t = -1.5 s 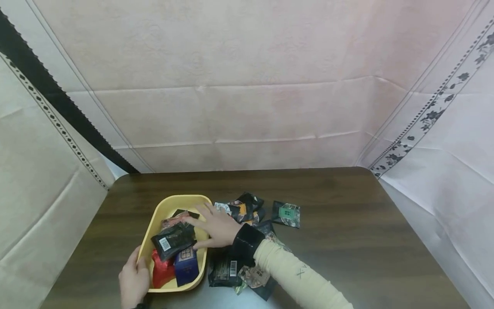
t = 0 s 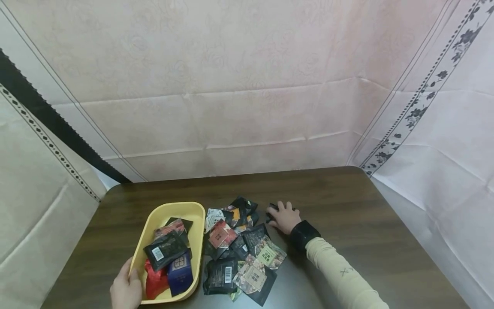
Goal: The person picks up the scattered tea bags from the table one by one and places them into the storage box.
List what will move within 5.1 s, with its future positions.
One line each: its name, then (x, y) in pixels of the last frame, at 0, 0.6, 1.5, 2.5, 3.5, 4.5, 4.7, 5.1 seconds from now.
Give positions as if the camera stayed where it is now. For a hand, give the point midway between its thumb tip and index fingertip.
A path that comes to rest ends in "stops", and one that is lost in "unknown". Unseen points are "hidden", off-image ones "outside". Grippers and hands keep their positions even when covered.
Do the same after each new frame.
black tea bag with teal-green label: (276, 212) (274, 214) (226, 205) (171, 229) (185, 236) stops
black tea bag with red label: (221, 236) (221, 236) (221, 236) (221, 236) (221, 236) (217, 234) (221, 230) (227, 222)
right hand: (267, 217) (270, 220) (222, 216) (154, 258) (226, 228) (213, 241) (218, 235) (223, 224)

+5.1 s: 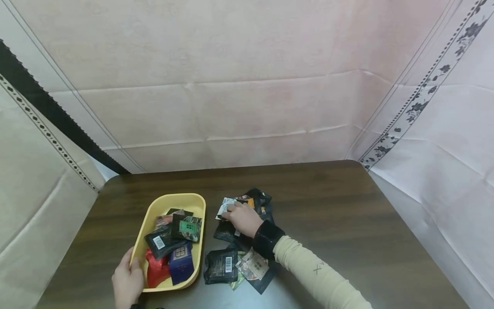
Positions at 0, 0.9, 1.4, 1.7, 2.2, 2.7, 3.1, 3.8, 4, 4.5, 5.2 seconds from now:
black tea bag with red label: (228, 214) (167, 218) (178, 211) stops
black tea bag with white label: (228, 206) (228, 206) (228, 206) (228, 206) (221, 202) (221, 205) (196, 197) (161, 237) (175, 241) stops
right hand: (224, 217) (160, 244) (183, 226) (202, 213) (217, 211) (219, 207) (194, 206) (144, 242) (153, 237) (217, 205) (238, 201)

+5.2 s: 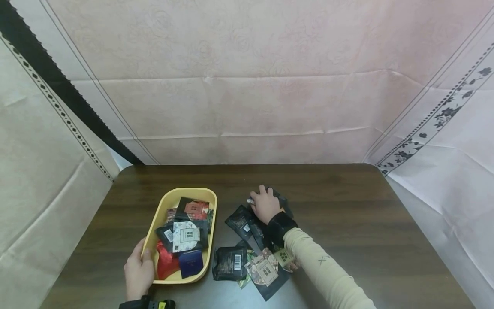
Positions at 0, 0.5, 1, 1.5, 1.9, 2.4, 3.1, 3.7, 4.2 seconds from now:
black tea bag with orange label: (256, 201) (238, 204) (186, 224) (173, 244) stops
black tea bag with barcode: (279, 197) (279, 197) (279, 197) (279, 197) (279, 197) (279, 197) (280, 196) (265, 195) (206, 209)
right hand: (249, 200) (231, 201) (177, 224) (162, 244) (185, 223) (256, 196) (271, 194) (262, 191) (199, 208)

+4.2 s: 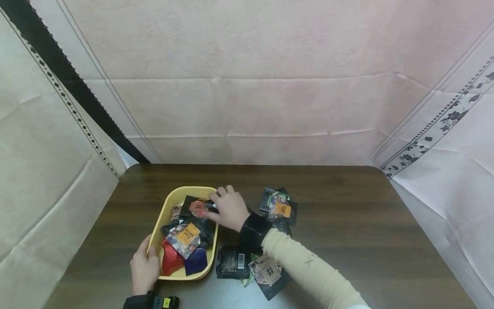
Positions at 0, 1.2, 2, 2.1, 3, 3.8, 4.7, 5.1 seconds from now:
black tea bag with barcode: (211, 207) (195, 247) stops
black tea bag with orange label: (283, 209) (283, 209) (284, 204) (286, 203) (244, 195) (178, 201) (193, 203) (193, 203)
right hand: (204, 206) (215, 216) (277, 201) (281, 201) (238, 193) (179, 193) (249, 182) (263, 188)

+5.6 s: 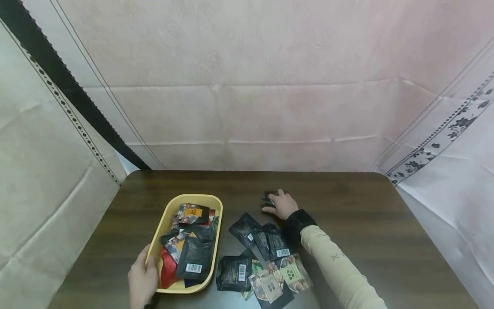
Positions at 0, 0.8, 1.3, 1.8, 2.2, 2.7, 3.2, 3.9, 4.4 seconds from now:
black tea bag with green label: (269, 202) (211, 213) (183, 221) (190, 225) (190, 225) (190, 225) (190, 225) (190, 225) hidden
black tea bag with green label: (275, 206) (275, 206) (275, 206) (275, 206) (271, 205) (268, 204) (270, 207) (235, 196) (184, 228)
right hand: (264, 203) (207, 212) (172, 225) (202, 209) (255, 200) (263, 202) (269, 204) (233, 196) (177, 214)

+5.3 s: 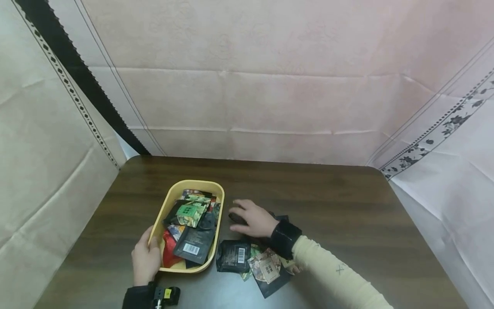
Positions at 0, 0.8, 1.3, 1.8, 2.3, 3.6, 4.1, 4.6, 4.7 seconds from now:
black tea bag with barcode: (233, 257) (231, 252) (234, 231) (194, 204) (180, 209) (185, 210) stops
black tea bag with beige label: (269, 271) (269, 271) (269, 271) (269, 271) (269, 271) (269, 271) (260, 242) (206, 215) (197, 212)
right hand: (227, 221) (230, 257) (231, 233) (192, 208) (180, 220) (255, 268) (251, 247) (197, 219) (186, 215)

